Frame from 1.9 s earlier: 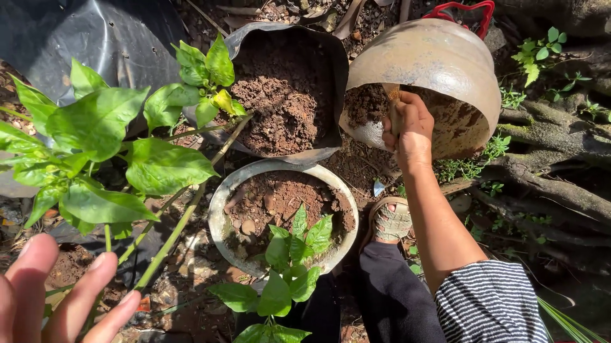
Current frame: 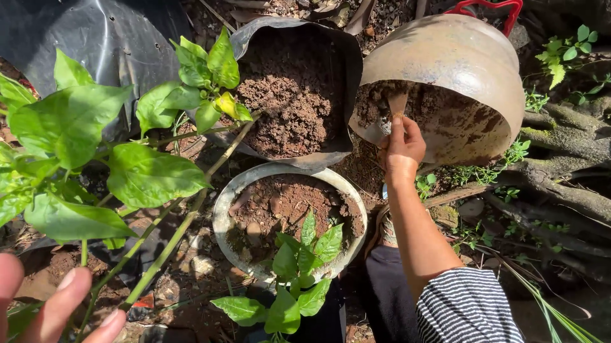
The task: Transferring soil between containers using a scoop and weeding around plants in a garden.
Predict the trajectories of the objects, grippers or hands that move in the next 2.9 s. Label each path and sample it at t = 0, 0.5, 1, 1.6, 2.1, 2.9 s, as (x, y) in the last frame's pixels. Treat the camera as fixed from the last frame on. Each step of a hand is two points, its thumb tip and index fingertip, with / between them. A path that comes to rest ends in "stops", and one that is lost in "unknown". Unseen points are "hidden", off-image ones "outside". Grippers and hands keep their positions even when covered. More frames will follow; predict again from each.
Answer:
small metal scraper scoop with wooden handle: (397, 116) (407, 93) (418, 126) (349, 144) (400, 172) (380, 121)
right hand: (397, 118)/(394, 120) (406, 92)/(400, 96) (416, 129)/(414, 128) (356, 178)/(358, 153) (401, 182)/(401, 176) (383, 131)/(385, 118)

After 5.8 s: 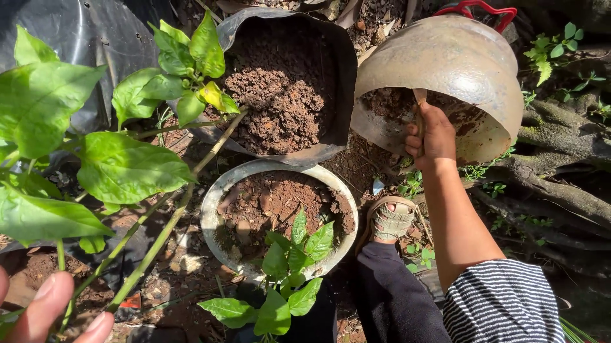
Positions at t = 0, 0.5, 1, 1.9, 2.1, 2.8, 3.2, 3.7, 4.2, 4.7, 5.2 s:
small metal scraper scoop with wooden handle: (421, 109) (415, 96) (411, 91) (308, 120) (317, 115) (308, 127) (314, 126) (320, 103) (338, 152) (327, 188) (418, 186)
right hand: (422, 104)/(417, 110) (414, 98)/(415, 97) (410, 95)/(408, 93) (317, 154)/(318, 124) (326, 147)/(327, 114) (315, 153)/(316, 126) (326, 152)/(324, 125) (327, 137)/(327, 107) (347, 180)/(349, 157) (379, 194)/(331, 183) (439, 200)/(431, 185)

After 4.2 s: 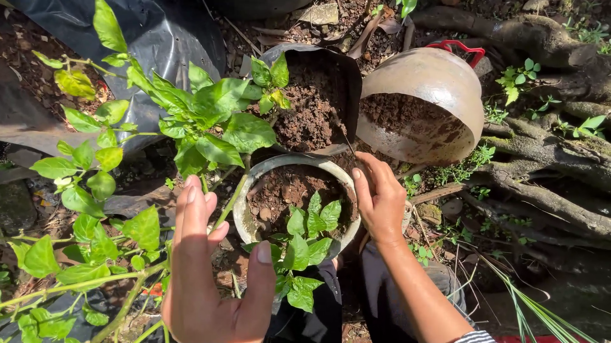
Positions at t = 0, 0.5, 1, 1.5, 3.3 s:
small metal scraper scoop with wooden handle: (350, 151) (339, 185) (414, 184) (372, 189) outside
left hand: (260, 244)/(193, 192) (265, 244)/(204, 190) (266, 242)/(200, 192) (251, 235)/(185, 176) outside/(361, 328)
right hand: (357, 172)/(358, 155) (382, 192)/(343, 180) (430, 195)/(424, 183) (381, 191)/(379, 190) outside

